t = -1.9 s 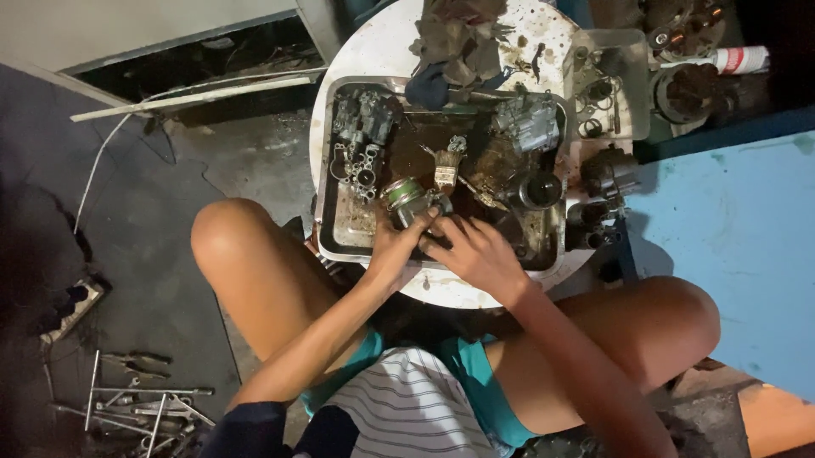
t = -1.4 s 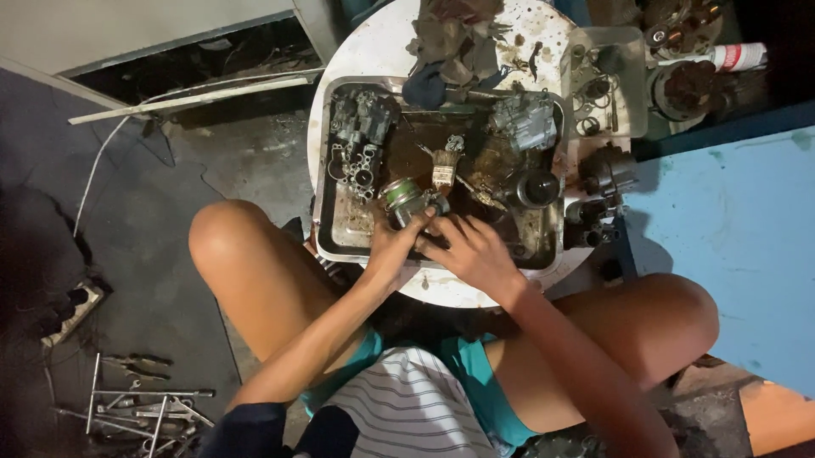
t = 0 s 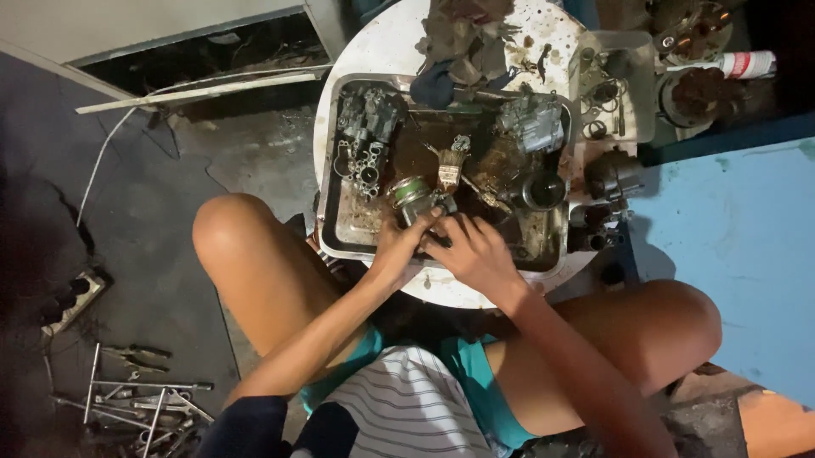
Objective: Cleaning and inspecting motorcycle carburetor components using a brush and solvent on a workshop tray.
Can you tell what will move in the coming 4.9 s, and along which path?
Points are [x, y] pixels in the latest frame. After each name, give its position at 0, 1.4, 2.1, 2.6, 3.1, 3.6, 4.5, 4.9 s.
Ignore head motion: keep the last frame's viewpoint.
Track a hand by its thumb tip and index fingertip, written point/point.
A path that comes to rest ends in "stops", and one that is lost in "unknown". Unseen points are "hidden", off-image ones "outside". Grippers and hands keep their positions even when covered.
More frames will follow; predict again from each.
silver carburetor with green ring: [420, 207] [419, 209] [421, 209] [421, 211] [419, 210] [424, 214] [452, 211] [460, 194]
left hand: [451, 204]/[422, 196] [451, 207]/[414, 194] [451, 208]/[412, 198] [450, 209]/[419, 197] [452, 207]/[416, 200] [435, 216]/[409, 202] [405, 194]/[403, 180] [435, 203]/[430, 197]
right hand: [436, 228]/[426, 235] [435, 232]/[433, 240] [435, 237]/[439, 244] [435, 234]/[440, 246] [433, 235]/[437, 241] [473, 219]/[467, 204] [459, 220]/[472, 196] [487, 205]/[488, 180]

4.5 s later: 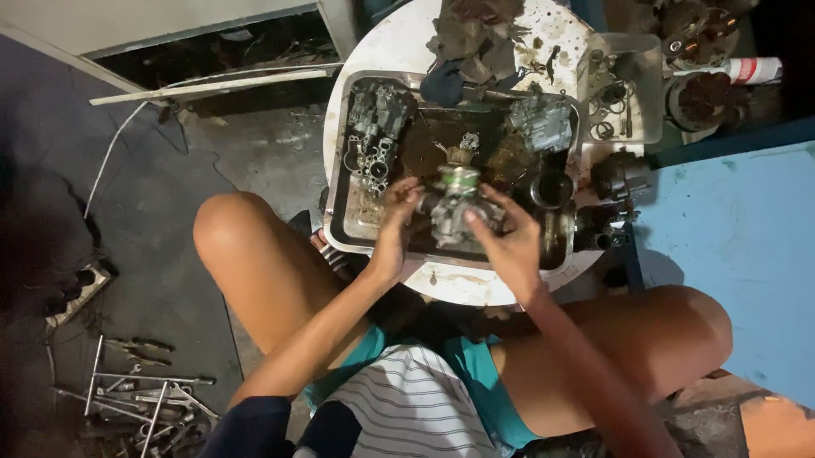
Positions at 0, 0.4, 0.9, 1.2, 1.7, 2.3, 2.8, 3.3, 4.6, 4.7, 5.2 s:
silver carburetor with green ring: [458, 209] [467, 191] [453, 193] [456, 189] [410, 191] [395, 192] [390, 193] [404, 201] [406, 193] [404, 193] [411, 198]
paintbrush with orange-tipped handle: [458, 158] [458, 158] [458, 158] [458, 158] [458, 158] [453, 182] [564, 166] [615, 178] [596, 184] [584, 183] [586, 185]
left hand: [413, 190]/[410, 177] [442, 200]/[436, 195] [429, 200]/[422, 183] [434, 208]/[438, 174] [389, 199]/[398, 195] [383, 194]/[397, 186] [371, 198]/[389, 187] [353, 190]/[385, 179] [362, 166]/[416, 177] [356, 167]/[408, 175] [369, 169]/[429, 173]
right hand: [464, 218]/[478, 195] [494, 202]/[495, 178] [471, 206]/[488, 168] [478, 195]/[479, 154] [476, 191]/[459, 164] [462, 219]/[452, 219] [603, 192]/[595, 189] [610, 195]/[619, 193] [562, 200]/[572, 186] [560, 202]/[566, 190] [555, 191]/[564, 189]

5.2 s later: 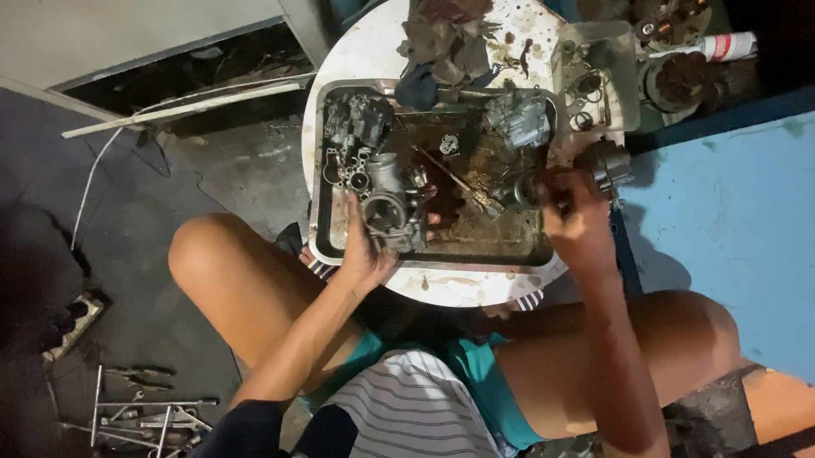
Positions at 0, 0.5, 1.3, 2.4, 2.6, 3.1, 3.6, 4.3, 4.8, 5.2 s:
silver carburetor with green ring: [392, 207] [417, 200] [438, 191] [432, 196] [436, 194] [421, 186] [416, 179] [412, 174] stops
paintbrush with orange-tipped handle: [555, 191] [595, 187] [496, 195] [490, 192] [503, 187] [485, 199] [477, 200] [488, 208] [482, 222] [491, 225]
left hand: [346, 183]/[408, 180] [407, 192]/[388, 171] [416, 190]/[393, 190] [413, 193]/[402, 201] [415, 192]/[404, 202] [407, 187]/[394, 196] [397, 180]/[387, 192] [383, 181]/[377, 194] [386, 192]/[378, 208] [388, 193]/[379, 207]
right hand: [535, 188]/[544, 186] [598, 190]/[608, 193] [496, 188]/[499, 179] [480, 190]/[493, 193] [512, 186]/[523, 192] [480, 201]/[494, 200] [485, 205]/[493, 207] [494, 204]/[506, 207] [481, 220]/[495, 225] [487, 226]/[509, 223]

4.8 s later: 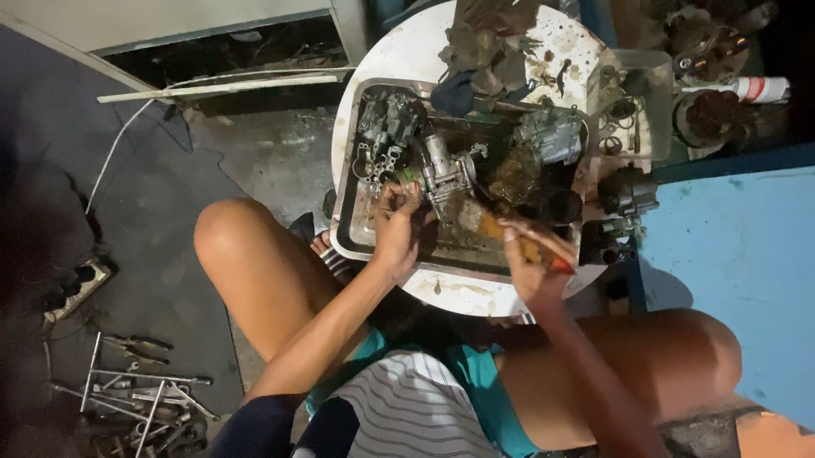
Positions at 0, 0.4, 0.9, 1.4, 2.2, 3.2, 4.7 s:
silver carburetor with green ring: [442, 174] [440, 176] [450, 183] [454, 193] [441, 181] [437, 164] [440, 166]
paintbrush with orange-tipped handle: [504, 233] [511, 237] [549, 216] [528, 216] [529, 218] [528, 226] [469, 244]
left hand: [417, 192]/[406, 207] [418, 193]/[407, 206] [424, 188]/[410, 201] [431, 190]/[419, 203] [413, 177]/[406, 188] [405, 170]/[399, 180] [415, 173]/[408, 188]
right hand: [503, 231]/[517, 238] [507, 237]/[530, 237] [548, 217]/[565, 225] [527, 217]/[541, 226] [525, 218]/[542, 225] [531, 235]/[554, 241] [465, 258]/[460, 247]

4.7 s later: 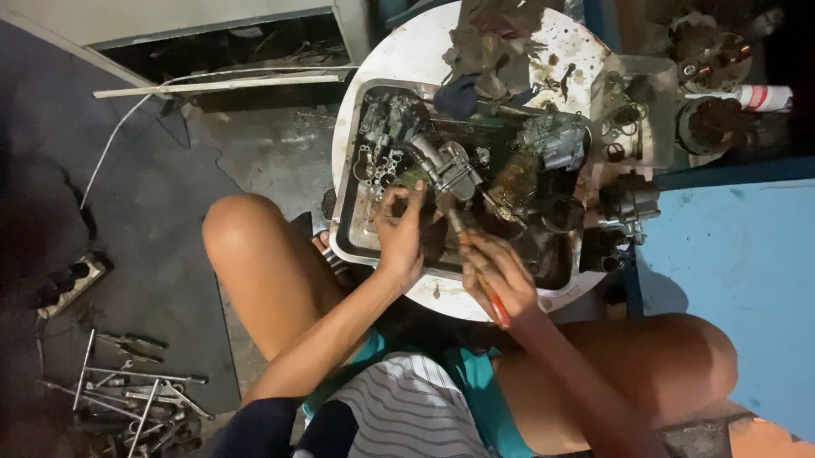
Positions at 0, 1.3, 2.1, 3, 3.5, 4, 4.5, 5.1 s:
silver carburetor with green ring: [442, 170] [440, 173] [440, 171] [444, 175] [448, 173] [451, 175] [450, 179] [468, 207]
paintbrush with orange-tipped handle: [471, 252] [499, 250] [515, 234] [541, 223] [549, 215] [542, 217] [557, 215] [523, 231]
left hand: [417, 177]/[409, 192] [419, 181]/[409, 203] [411, 179]/[405, 198] [411, 181]/[402, 197] [414, 182]/[404, 197] [419, 175]/[416, 173] [415, 184]/[396, 183] [448, 205]/[431, 210]
right hand: [466, 266]/[461, 255] [489, 253]/[486, 242] [522, 243]/[530, 243] [542, 226]/[558, 230] [563, 220]/[569, 226] [553, 224]/[559, 234] [570, 214]/[577, 224] [525, 226]/[532, 233]

